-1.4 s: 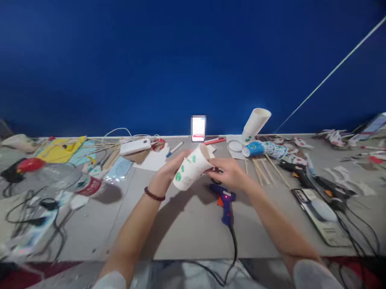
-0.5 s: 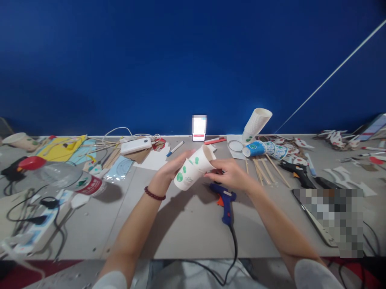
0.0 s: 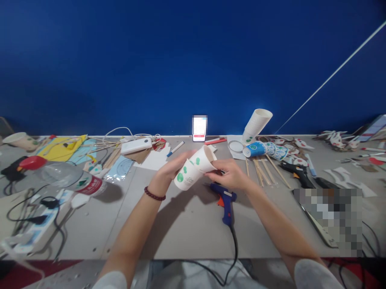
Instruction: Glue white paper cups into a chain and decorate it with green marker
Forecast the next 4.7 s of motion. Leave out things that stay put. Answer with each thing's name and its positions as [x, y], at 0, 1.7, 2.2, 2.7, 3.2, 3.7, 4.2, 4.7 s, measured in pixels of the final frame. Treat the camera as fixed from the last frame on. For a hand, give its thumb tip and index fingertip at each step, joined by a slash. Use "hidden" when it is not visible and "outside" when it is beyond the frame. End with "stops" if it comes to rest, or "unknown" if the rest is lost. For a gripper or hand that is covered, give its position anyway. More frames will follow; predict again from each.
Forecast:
joined white paper cups with green print: [194, 168] [193, 168] [193, 168] [193, 167] [202, 151] [203, 156] [192, 142] [187, 140]
left hand: [198, 151]/[196, 160] [196, 150]/[199, 157] [197, 151]/[196, 158] [193, 145]/[203, 154] [194, 149]/[199, 141] [202, 173]/[206, 146] [197, 154]/[190, 133] [194, 152]/[187, 130]
right hand: [206, 174]/[209, 177] [203, 176]/[205, 174] [208, 172]/[206, 173] [206, 171]/[207, 173] [214, 161]/[209, 153] [220, 161]/[213, 166] [235, 168]/[238, 178] [222, 206]/[234, 225]

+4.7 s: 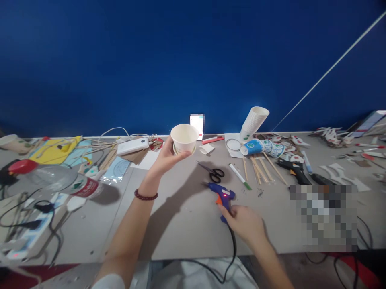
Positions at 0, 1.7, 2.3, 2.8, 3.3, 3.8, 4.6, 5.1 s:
joined white paper cups with green print: [184, 140] [174, 137] [171, 135] [168, 136] [173, 138] [178, 141] [189, 145] [191, 146]
blue hot glue gun: [224, 197] [227, 179] [226, 167] [237, 149] [227, 160] [219, 165] [216, 167] [215, 167]
left hand: [191, 152]/[183, 130] [178, 146]/[173, 127] [175, 143]/[172, 127] [168, 139]/[168, 126] unknown
right hand: [220, 205]/[232, 224] [225, 197]/[220, 199] [224, 172]/[217, 172] [226, 157]/[222, 157] [214, 166]/[217, 169] [210, 173]/[214, 176] [210, 176]/[215, 178] [209, 176]/[218, 181]

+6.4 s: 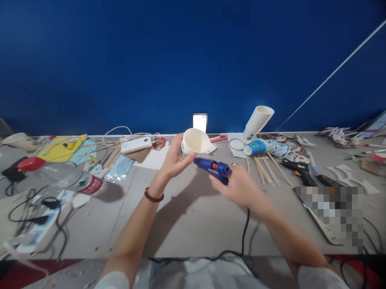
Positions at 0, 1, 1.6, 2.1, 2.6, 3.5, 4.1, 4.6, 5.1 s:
joined white paper cups with green print: [195, 144] [194, 143] [185, 139] [176, 138] [171, 135] [192, 150] [196, 155] [205, 158] [206, 160]
blue hot glue gun: [217, 170] [216, 169] [207, 176] [233, 148] [227, 182] [227, 199] [228, 206] stops
left hand: [195, 154]/[191, 134] [195, 153]/[191, 134] [184, 140]/[185, 131] [176, 137]/[184, 133] [171, 134]/[175, 129] [172, 166]/[187, 140] [175, 152]/[191, 147] [189, 149]/[200, 143] [189, 149]/[202, 140]
right hand: [213, 177]/[218, 181] [212, 176]/[221, 184] [209, 182]/[209, 176] [226, 151]/[228, 163] [222, 181]/[228, 199] [226, 201]/[233, 217] [207, 176]/[214, 129] [209, 171]/[206, 143] [209, 171]/[208, 150]

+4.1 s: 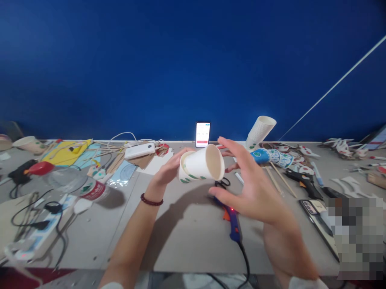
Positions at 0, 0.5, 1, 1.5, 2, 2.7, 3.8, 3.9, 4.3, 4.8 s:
joined white paper cups with green print: [201, 164] [210, 167] [211, 169] [213, 171] [209, 168] [208, 168] [207, 168] stops
left hand: [181, 160]/[196, 155] [193, 158]/[204, 151] [194, 158]/[207, 149] [196, 159]/[208, 147] [195, 156]/[206, 143] [195, 148]/[208, 152] [190, 147]/[204, 149] [190, 147]/[204, 149] [191, 146]/[204, 147] [193, 148]/[203, 148]
right hand: [212, 186]/[220, 140] [214, 180]/[211, 152] [214, 180]/[214, 160] [214, 180]/[216, 163] [212, 178]/[213, 160] [211, 177]/[213, 159] [208, 176]/[214, 159] [208, 176]/[213, 158] [206, 174]/[214, 152] [206, 174]/[214, 154]

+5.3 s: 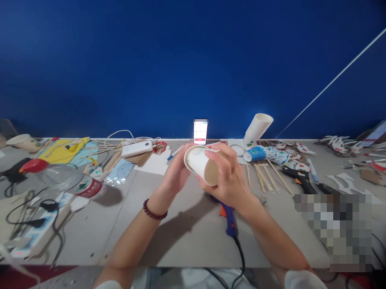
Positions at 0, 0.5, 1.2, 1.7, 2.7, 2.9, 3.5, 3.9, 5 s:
joined white paper cups with green print: [201, 164] [200, 165] [207, 158] [207, 154] [201, 152] [201, 152] [216, 139] [227, 135] [228, 135]
left hand: [188, 144]/[200, 148] [188, 146]/[196, 147] [191, 147]/[199, 142] [192, 146]/[199, 150] [190, 145]/[196, 149] [190, 146]/[195, 149] [194, 165]/[192, 161] [194, 202]/[195, 193] [194, 200]/[195, 199]
right hand: [202, 173]/[205, 154] [201, 174]/[204, 157] [207, 167]/[221, 144] [207, 159]/[218, 137] [208, 159]/[205, 154] [207, 159]/[204, 156] [224, 146]/[224, 144] [234, 142]/[233, 138] [234, 143]/[234, 138]

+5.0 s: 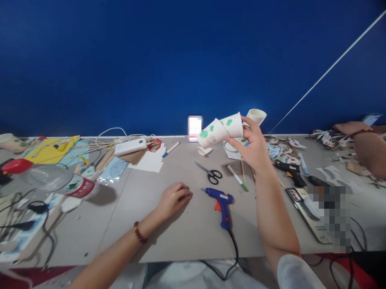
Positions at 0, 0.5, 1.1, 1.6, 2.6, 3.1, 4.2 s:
joined white paper cups with green print: [221, 131] [222, 130] [242, 117] [257, 112] [235, 120] [235, 121] [192, 153]
left hand: [189, 196]/[191, 196] [185, 191]/[187, 191] [152, 165]/[150, 167] [155, 166]/[151, 165] [173, 166]/[172, 166] [182, 149]/[185, 145] [190, 155]/[192, 143]
right hand: [227, 138]/[227, 133] [227, 139]/[228, 134] [245, 129]/[251, 120] [257, 124]/[264, 116] [238, 131]/[242, 123] [240, 131]/[242, 123] [200, 158]/[197, 153]

